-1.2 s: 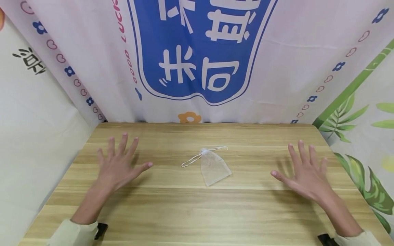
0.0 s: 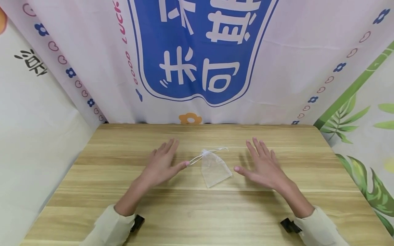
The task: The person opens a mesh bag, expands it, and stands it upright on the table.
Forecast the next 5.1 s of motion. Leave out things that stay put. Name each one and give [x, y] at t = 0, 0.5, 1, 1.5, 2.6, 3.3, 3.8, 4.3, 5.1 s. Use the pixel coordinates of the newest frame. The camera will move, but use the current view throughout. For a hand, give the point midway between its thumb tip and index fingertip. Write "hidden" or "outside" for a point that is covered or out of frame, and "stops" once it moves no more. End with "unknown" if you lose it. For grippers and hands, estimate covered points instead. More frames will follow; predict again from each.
small white mesh drawstring bag: [215, 169] [215, 169] [215, 169] [215, 172] [212, 147] [212, 141] [211, 143] stops
left hand: [178, 150] [190, 154] [198, 159] [201, 162] [198, 134] [202, 127] [200, 131] [200, 131] [197, 128]
right hand: [236, 153] [224, 153] [214, 157] [211, 160] [213, 135] [213, 128] [213, 131] [210, 131] [213, 129]

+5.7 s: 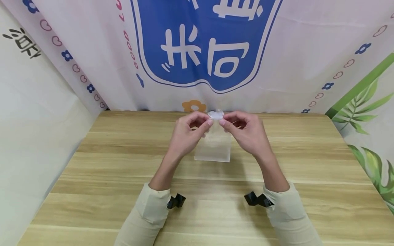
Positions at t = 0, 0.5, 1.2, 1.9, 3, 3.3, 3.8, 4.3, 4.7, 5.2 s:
left hand: [207, 122] [206, 120] [205, 121] [203, 119] [202, 114] [205, 116] [206, 118] [207, 125] [208, 126] [207, 133]
right hand: [215, 121] [217, 122] [219, 118] [220, 119] [222, 116] [218, 119] [217, 123] [216, 125] [214, 130] [215, 133]

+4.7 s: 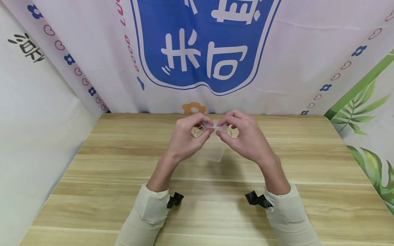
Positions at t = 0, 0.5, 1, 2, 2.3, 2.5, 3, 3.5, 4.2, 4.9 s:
small white mesh drawstring bag: [213, 143] [215, 143] [216, 148] [216, 135] [215, 145] [216, 149] [216, 133] [216, 142] [215, 140] [216, 147]
left hand: [207, 128] [207, 134] [201, 135] [204, 134] [202, 136] [201, 138] [204, 137] [200, 135] stops
right hand: [213, 131] [214, 134] [218, 135] [220, 134] [221, 134] stops

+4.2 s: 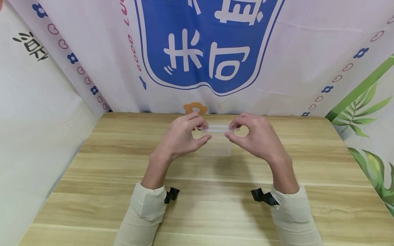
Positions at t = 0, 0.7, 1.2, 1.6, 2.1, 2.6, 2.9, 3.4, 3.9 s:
small white mesh drawstring bag: [217, 140] [218, 147] [219, 130] [218, 132] [220, 129] [221, 127] [222, 132] [221, 130] [223, 129]
left hand: [203, 135] [201, 134] [205, 133] [208, 130] [205, 124] [203, 126] [208, 129] [205, 122] [204, 122]
right hand: [224, 133] [225, 133] [220, 127] [218, 129] [227, 124] [232, 116] [223, 121] [226, 124] [229, 122]

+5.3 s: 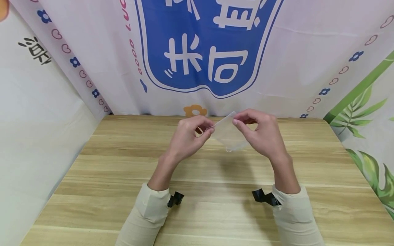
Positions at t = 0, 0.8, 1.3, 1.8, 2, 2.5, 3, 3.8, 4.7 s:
small white mesh drawstring bag: [229, 133] [223, 135] [230, 139] [222, 133] [221, 132] [222, 133] [219, 138] stops
left hand: [208, 129] [206, 126] [216, 134] [213, 128] [213, 128] [211, 126] [206, 124] [206, 120] [208, 125]
right hand: [229, 121] [224, 125] [227, 120] [225, 119] [225, 118] [229, 118] [225, 120] [223, 126] [218, 125]

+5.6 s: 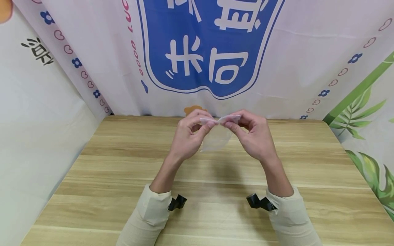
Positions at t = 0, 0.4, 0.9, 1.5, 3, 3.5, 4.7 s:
small white mesh drawstring bag: [218, 135] [218, 134] [219, 136] [219, 134] [220, 133] [218, 126] [220, 137]
right hand: [220, 123] [219, 124] [219, 122] [218, 122] [222, 118] [228, 116] [217, 124]

